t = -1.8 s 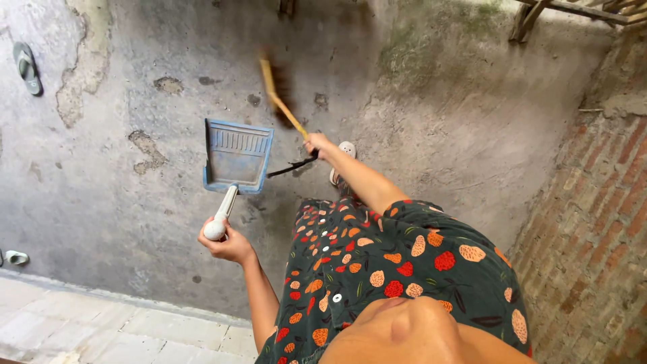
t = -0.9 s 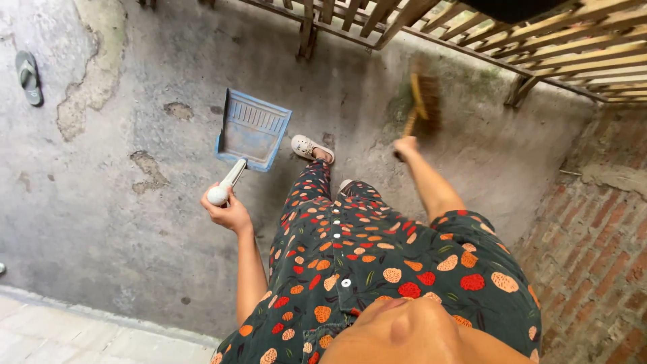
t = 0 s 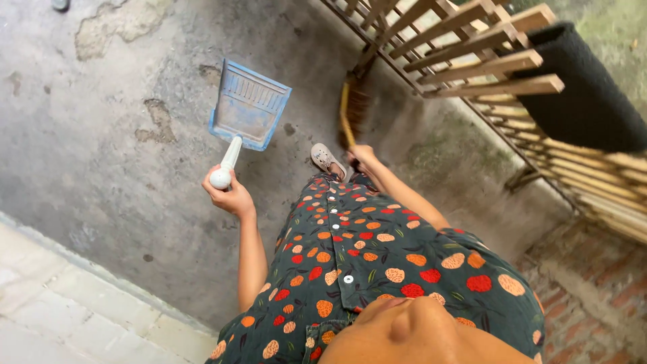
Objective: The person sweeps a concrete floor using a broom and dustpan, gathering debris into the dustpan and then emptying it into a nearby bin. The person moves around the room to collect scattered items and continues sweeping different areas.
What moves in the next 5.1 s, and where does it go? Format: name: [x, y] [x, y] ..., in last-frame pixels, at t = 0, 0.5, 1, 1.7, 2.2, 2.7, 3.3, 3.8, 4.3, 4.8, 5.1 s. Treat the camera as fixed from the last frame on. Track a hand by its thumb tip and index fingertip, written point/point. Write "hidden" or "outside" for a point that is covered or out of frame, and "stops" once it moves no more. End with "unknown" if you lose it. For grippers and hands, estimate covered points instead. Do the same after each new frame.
blue dustpan with white handle: [248, 112] [242, 119] [239, 112] [222, 223] [247, 236] [238, 211] [218, 175] [153, 134] [90, 141] [36, 74] outside
broom with yellow handle: [347, 117] [373, 62] [336, 19] [268, 181] [287, 86] [245, 88] [286, 27] [174, 37] [230, 4] outside outside
left hand: [233, 167]/[217, 168] [227, 171]/[211, 172] [250, 180]/[235, 189] [263, 270]/[254, 284] [278, 276]/[272, 291] [267, 259]/[259, 273] [243, 222]/[234, 236] [176, 191]/[164, 203] [113, 175]/[99, 185] [55, 123]/[36, 132] [10, 74]/outside
right hand: [351, 150]/[352, 151] [386, 136]/[386, 128] [345, 39]/[344, 41] [327, 171]/[330, 169] [341, 55]/[339, 61] [324, 106]/[328, 110] [342, 27]/[348, 32] [257, 70]/[257, 73] [280, 5]/[278, 11] outside outside

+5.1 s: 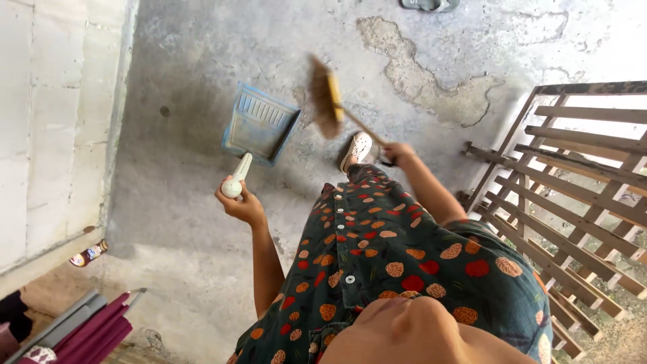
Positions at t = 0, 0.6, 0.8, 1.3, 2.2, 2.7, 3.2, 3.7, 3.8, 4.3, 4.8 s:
blue dustpan with white handle: [259, 129] [275, 89] [275, 84] [280, 39] outside outside outside outside outside outside outside
broom with yellow handle: [343, 109] [393, 58] [340, 82] [487, 52] outside outside outside outside outside outside outside
left hand: [241, 178]/[225, 180] [250, 141]/[233, 140] [248, 132]/[232, 130] [246, 77]/[228, 72] outside outside outside outside outside outside outside
right hand: [383, 149]/[382, 146] [396, 140]/[391, 143] [380, 135]/[378, 135] [452, 91]/[451, 95] outside outside [475, 4]/[474, 5] [529, 7]/[522, 13] [515, 19]/[512, 19] [519, 39]/[526, 38] outside

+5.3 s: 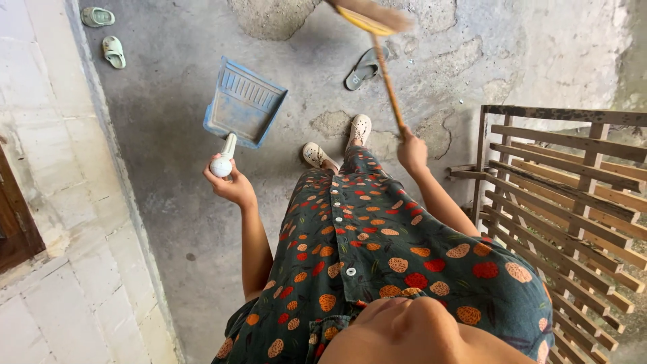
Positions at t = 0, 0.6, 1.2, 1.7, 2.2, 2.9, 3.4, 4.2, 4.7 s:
blue dustpan with white handle: [244, 109] [249, 117] [240, 129] [247, 122] [257, 92] outside outside outside outside
broom with yellow handle: [378, 49] [378, 78] [266, 84] [423, 82] [337, 51] outside outside outside outside
gray-green flip-flop: [364, 68] [352, 61] [303, 28] stops
left hand: [231, 155]/[216, 156] [234, 161]/[219, 163] [226, 173]/[210, 176] [227, 166]/[212, 168] [233, 129]/[217, 126] [251, 63]/[235, 63] [238, 55]/[222, 58] outside outside
right hand: [400, 143]/[402, 127] [387, 146]/[390, 137] [324, 131]/[324, 131] [418, 127]/[419, 127] [371, 122]/[368, 123] [409, 36]/[408, 39] [298, 20]/[299, 22] outside outside

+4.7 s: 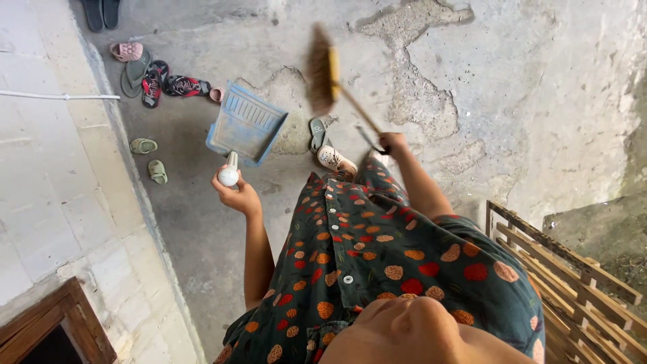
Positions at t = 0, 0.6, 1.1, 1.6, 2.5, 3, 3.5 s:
blue dustpan with white handle: [246, 129] [272, 62] outside outside outside outside outside
broom with yellow handle: [341, 88] [375, 8] outside outside outside [467, 34] [566, 48]
left hand: [237, 165]/[222, 167] [251, 106]/[233, 104] [281, 10]/[264, 2] outside outside outside outside
right hand: [380, 133]/[381, 137] [380, 93]/[376, 94] [426, 52]/[426, 55] [447, 38]/[447, 43] [438, 23]/[436, 22] [436, 86]/[433, 90] [491, 68]/[493, 67]

